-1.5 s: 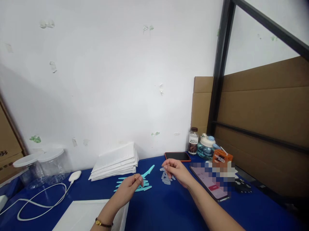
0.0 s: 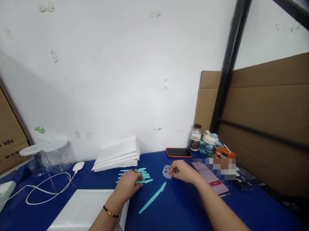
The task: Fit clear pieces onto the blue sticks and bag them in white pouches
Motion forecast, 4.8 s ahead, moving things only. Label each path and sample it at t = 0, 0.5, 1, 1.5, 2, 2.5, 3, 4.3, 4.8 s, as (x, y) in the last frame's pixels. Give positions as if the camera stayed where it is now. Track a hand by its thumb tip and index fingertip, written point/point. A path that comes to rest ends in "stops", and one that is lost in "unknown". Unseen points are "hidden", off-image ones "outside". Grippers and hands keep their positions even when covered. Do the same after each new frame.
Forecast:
turquoise plastic stick: (141, 182) (145, 185) (149, 187) stops
turquoise plastic stick: hidden hidden hidden hidden (140, 173) (143, 171) (148, 178) (149, 188) (149, 188)
clear plastic cap: hidden (163, 178) (157, 185) stops
clear plastic cap: hidden hidden hidden hidden (162, 170) (159, 165) (155, 176) (160, 187) (160, 187)
clear plastic cap: hidden hidden hidden hidden hidden hidden hidden (158, 169) (154, 175)
left hand: (140, 184)/(142, 182) (144, 183)/(145, 186) (148, 186)/(150, 190) (135, 179)/(138, 178) (138, 174)/(138, 176) (144, 172)/(145, 180) (150, 179)/(149, 186) (137, 179)/(142, 179) (142, 178)/(147, 178)
right hand: (173, 175)/(170, 177) (167, 180)/(165, 179) (160, 186)/(157, 187) (171, 173)/(170, 173) (166, 171)/(165, 173) (164, 165)/(161, 166) (159, 176)/(157, 178) (160, 171)/(163, 169) (154, 176)/(156, 174)

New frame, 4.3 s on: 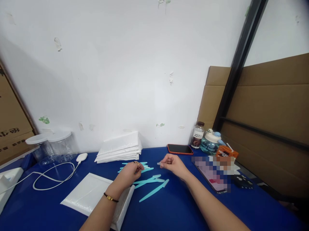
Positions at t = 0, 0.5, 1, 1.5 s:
turquoise plastic stick: (142, 171) (146, 171) (150, 184) (150, 184)
clear plastic cap: (160, 164) (155, 169) (161, 183) (161, 183)
left hand: (138, 171)/(143, 172) (144, 171)/(148, 172) (146, 176)/(148, 176) (136, 171)/(138, 167)
right hand: (161, 165)/(164, 164) (156, 170)/(158, 169) (174, 160)/(174, 163) (171, 168)/(171, 169)

